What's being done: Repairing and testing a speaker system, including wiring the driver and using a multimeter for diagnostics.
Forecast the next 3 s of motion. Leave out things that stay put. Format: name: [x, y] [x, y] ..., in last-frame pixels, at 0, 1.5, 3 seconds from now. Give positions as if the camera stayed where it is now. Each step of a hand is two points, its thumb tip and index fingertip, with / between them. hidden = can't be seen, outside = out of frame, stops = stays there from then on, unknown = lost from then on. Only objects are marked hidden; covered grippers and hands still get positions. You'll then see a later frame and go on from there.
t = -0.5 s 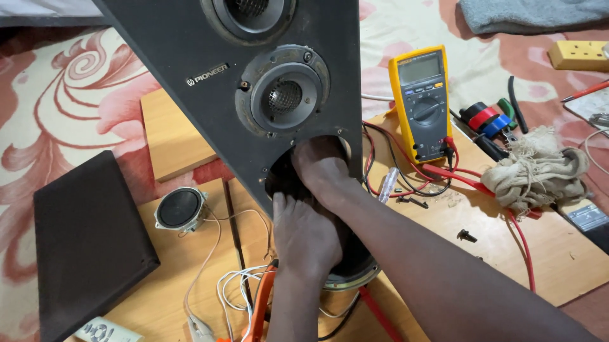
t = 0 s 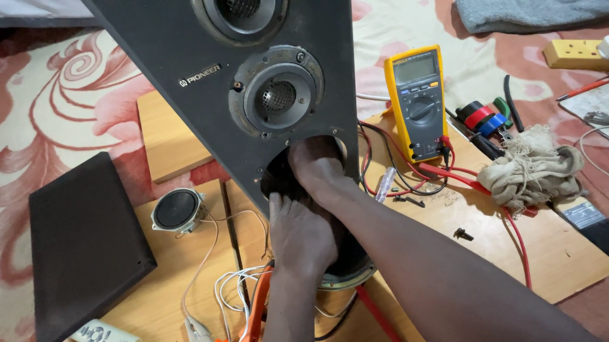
left hand: [327, 217]/[333, 224] [319, 208]/[320, 228] [331, 210]/[328, 200]
right hand: [287, 151]/[290, 156] [277, 145]/[283, 143] [302, 156]/[304, 157]

